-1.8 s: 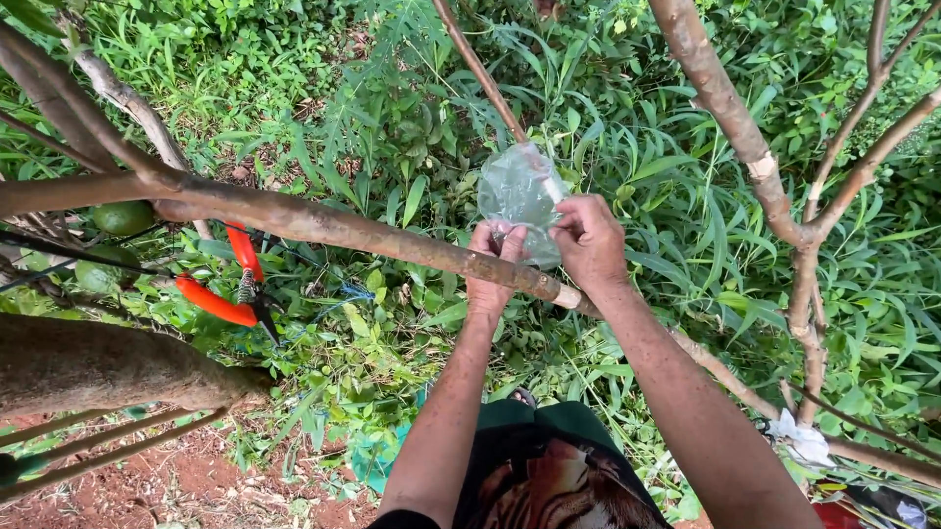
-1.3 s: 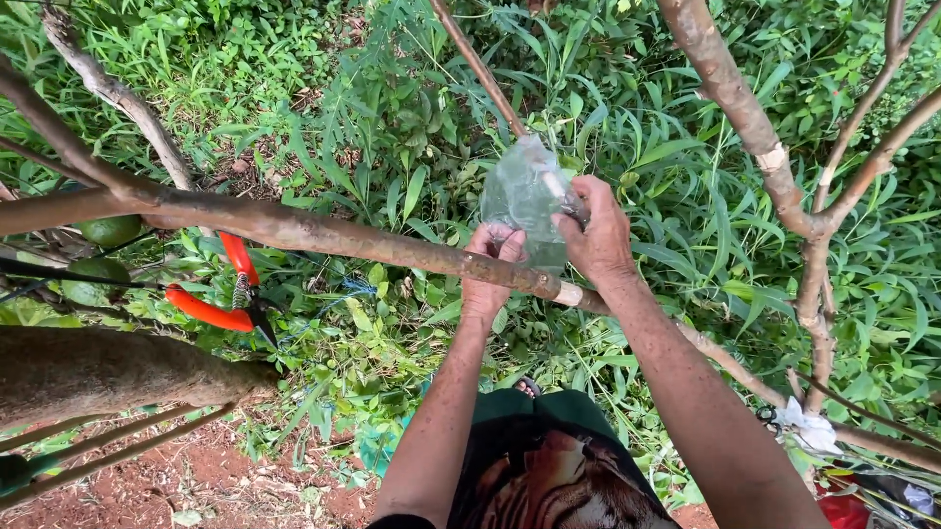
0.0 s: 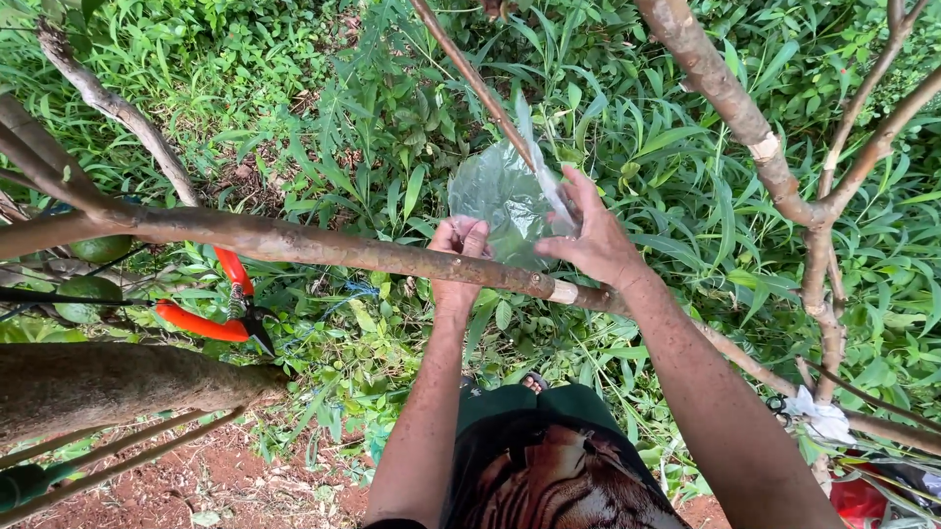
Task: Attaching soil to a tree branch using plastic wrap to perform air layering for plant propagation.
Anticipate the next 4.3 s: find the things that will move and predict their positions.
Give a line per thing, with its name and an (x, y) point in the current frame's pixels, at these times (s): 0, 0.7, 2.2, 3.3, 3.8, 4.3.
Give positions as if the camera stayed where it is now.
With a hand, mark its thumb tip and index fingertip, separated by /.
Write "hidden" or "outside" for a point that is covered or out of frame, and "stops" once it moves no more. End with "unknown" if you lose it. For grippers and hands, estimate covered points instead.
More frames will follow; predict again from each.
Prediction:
clear plastic sheet: (510, 194) (512, 205) (524, 191) (532, 216) hidden hidden
left hand: (484, 222)/(480, 223) (492, 227)/(483, 224) (486, 216)/(482, 215) (475, 240)/(491, 259) (440, 308)/(438, 302) (505, 407)/(499, 391)
right hand: (534, 244)/(565, 173) (571, 218)/(568, 197) (594, 195)/(588, 178) (748, 498)/(749, 488) (631, 490)/(633, 487) (581, 448)/(586, 450)

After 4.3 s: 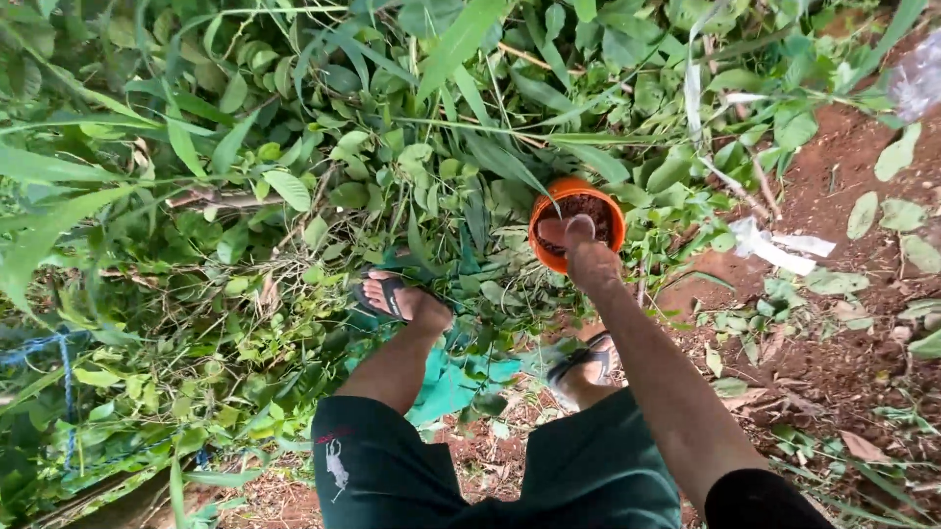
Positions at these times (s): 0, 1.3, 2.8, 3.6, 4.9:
orange bucket of soil: (576, 226) (593, 233) (692, 412) outside (677, 467)
small clear plastic cup: (579, 229) (515, 257) stops
left hand: (427, 296)/(410, 282) (469, 370)/(477, 350) (627, 505)/(631, 480) outside (624, 516)/(627, 516)
right hand: (563, 257)/(576, 252) (597, 243)/(577, 216) (637, 461)/(680, 403) outside/(674, 459) (654, 519)/(648, 451)

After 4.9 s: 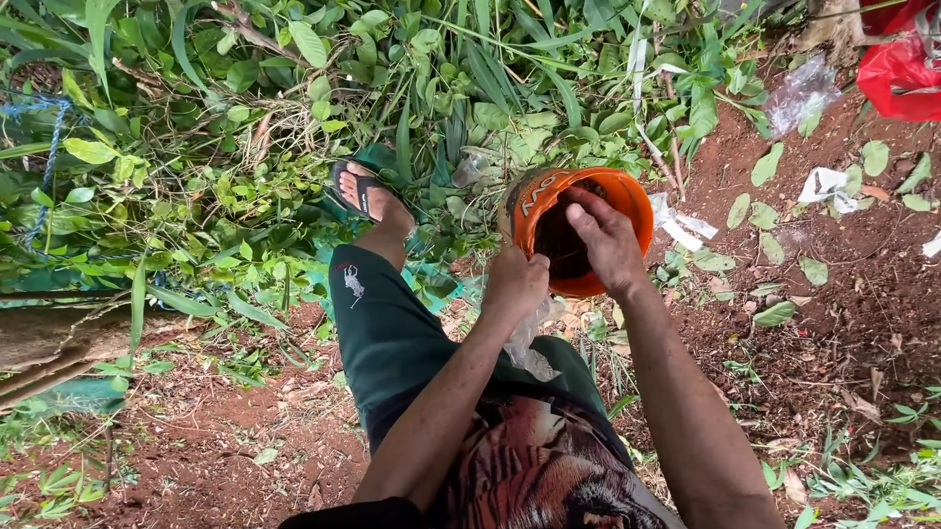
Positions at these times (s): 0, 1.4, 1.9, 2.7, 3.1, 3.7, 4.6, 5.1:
clear plastic sheet: (526, 335) (558, 347) (561, 350) (574, 358) (577, 352) (581, 347) (552, 295) (543, 251)
orange bucket of soil: (579, 229) (607, 233) (612, 234) (624, 246) (615, 235) (623, 240) (582, 196) (594, 177)
left hand: (539, 266)/(540, 284) (567, 267)/(562, 279) (567, 272)/(559, 280) (576, 280)/(570, 287) (569, 275)/(563, 287) (598, 264)/(590, 278) (590, 220)/(571, 224) (557, 189)/(545, 200)
right hand: (564, 207)/(565, 189) (610, 251)/(605, 229) (700, 230)/(701, 222) (719, 234)/(720, 227) (619, 245)/(628, 217) (586, 249)/(594, 218) (561, 215)/(567, 211) (618, 138)/(596, 143)

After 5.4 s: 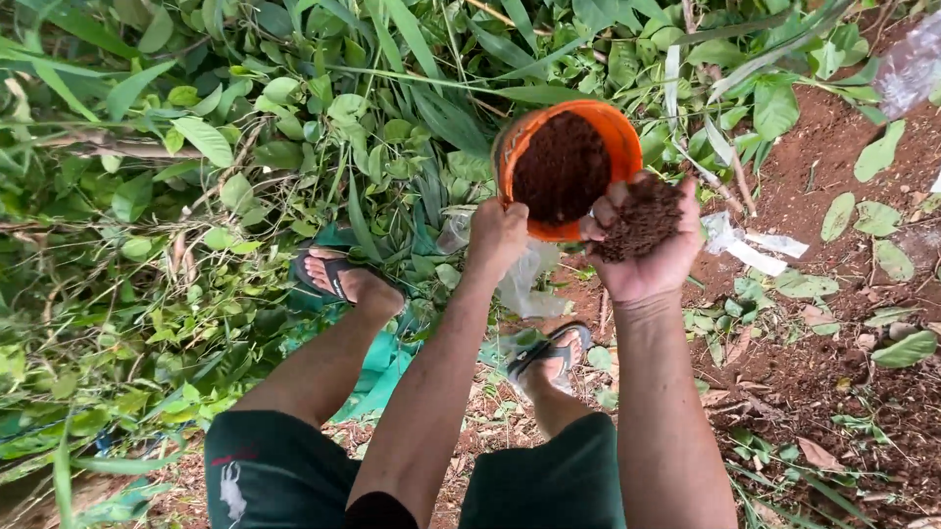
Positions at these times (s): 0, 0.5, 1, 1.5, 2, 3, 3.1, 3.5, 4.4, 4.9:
clear plastic sheet: (526, 276) (500, 235) (391, 332) outside hidden hidden hidden hidden hidden hidden
orange bucket of soil: (566, 168) (533, 147) stops
handful of dark soil: (640, 219) (645, 254) (668, 250) hidden hidden hidden hidden hidden hidden hidden
left hand: (519, 214)/(526, 226) (514, 172)/(504, 191) (359, 270)/(368, 288) outside unknown
right hand: (693, 181)/(644, 183) (696, 231)/(657, 217) (747, 194)/(687, 182) unknown

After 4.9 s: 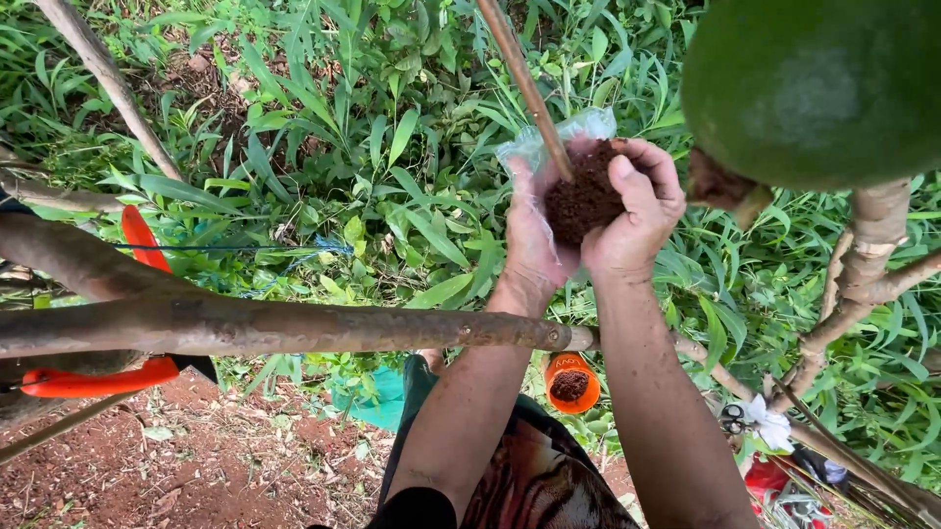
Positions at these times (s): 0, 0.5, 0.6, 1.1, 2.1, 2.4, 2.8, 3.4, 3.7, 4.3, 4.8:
clear plastic sheet: (547, 176) (549, 170) (547, 170) (547, 174) (580, 180) (621, 168) (604, 182) (587, 189) (600, 192) (577, 189) (550, 190)
handful of dark soil: (582, 197) (575, 197) (570, 195) (567, 200) (570, 198) (569, 196) (569, 194) (563, 192) (572, 188) stops
left hand: (514, 149)/(585, 139) (521, 145)/(579, 140) (516, 145)/(579, 135) (526, 151)/(580, 148) (523, 143)/(579, 143) (517, 150)/(578, 146) (513, 148)/(569, 152) (514, 156)/(575, 151) (518, 155)/(570, 151) (530, 136)/(561, 145) (514, 198)/(574, 149)
right hand: (618, 161)/(621, 143) (634, 167)/(598, 135) (629, 187)/(619, 170) (581, 208)/(596, 190) (612, 190)/(612, 172) (703, 158)/(734, 120) (686, 181)/(678, 168) (598, 209)/(609, 195) (658, 207)/(664, 205) (617, 252)/(663, 187) (606, 269)/(600, 263)

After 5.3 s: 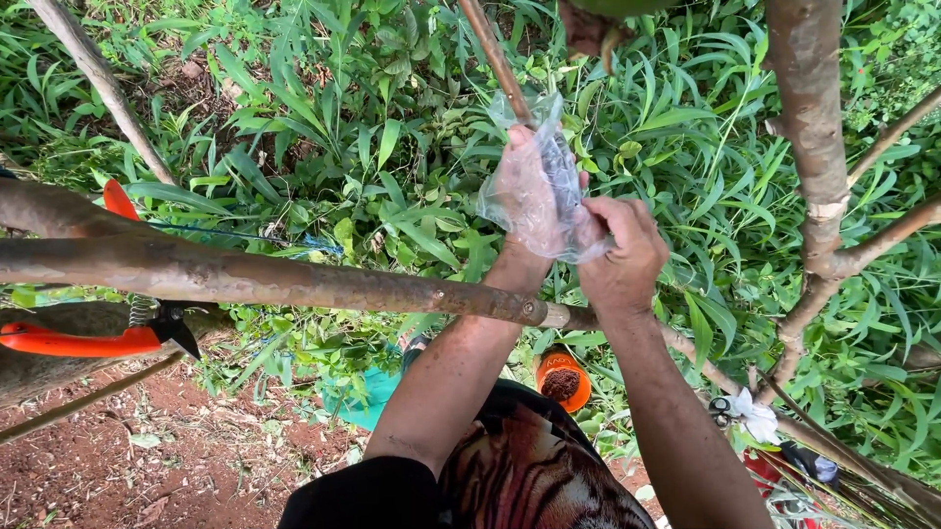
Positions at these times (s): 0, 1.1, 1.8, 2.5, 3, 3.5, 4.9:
clear plastic sheet: (540, 185) (546, 174) (531, 168) (527, 168) (523, 169) (538, 168) (540, 162)
left hand: (512, 147)/(566, 138) (553, 175)/(549, 139) (463, 167)/(536, 131) (436, 155)/(546, 130) (441, 152)/(550, 121) (452, 150)/(568, 137) (527, 150)/(530, 133)
right hand: (580, 209)/(587, 203) (585, 194)/(593, 197) (533, 243)/(524, 228) (541, 243)/(531, 228) (529, 221)/(565, 182) (557, 226)/(556, 218) (539, 225)/(539, 215)

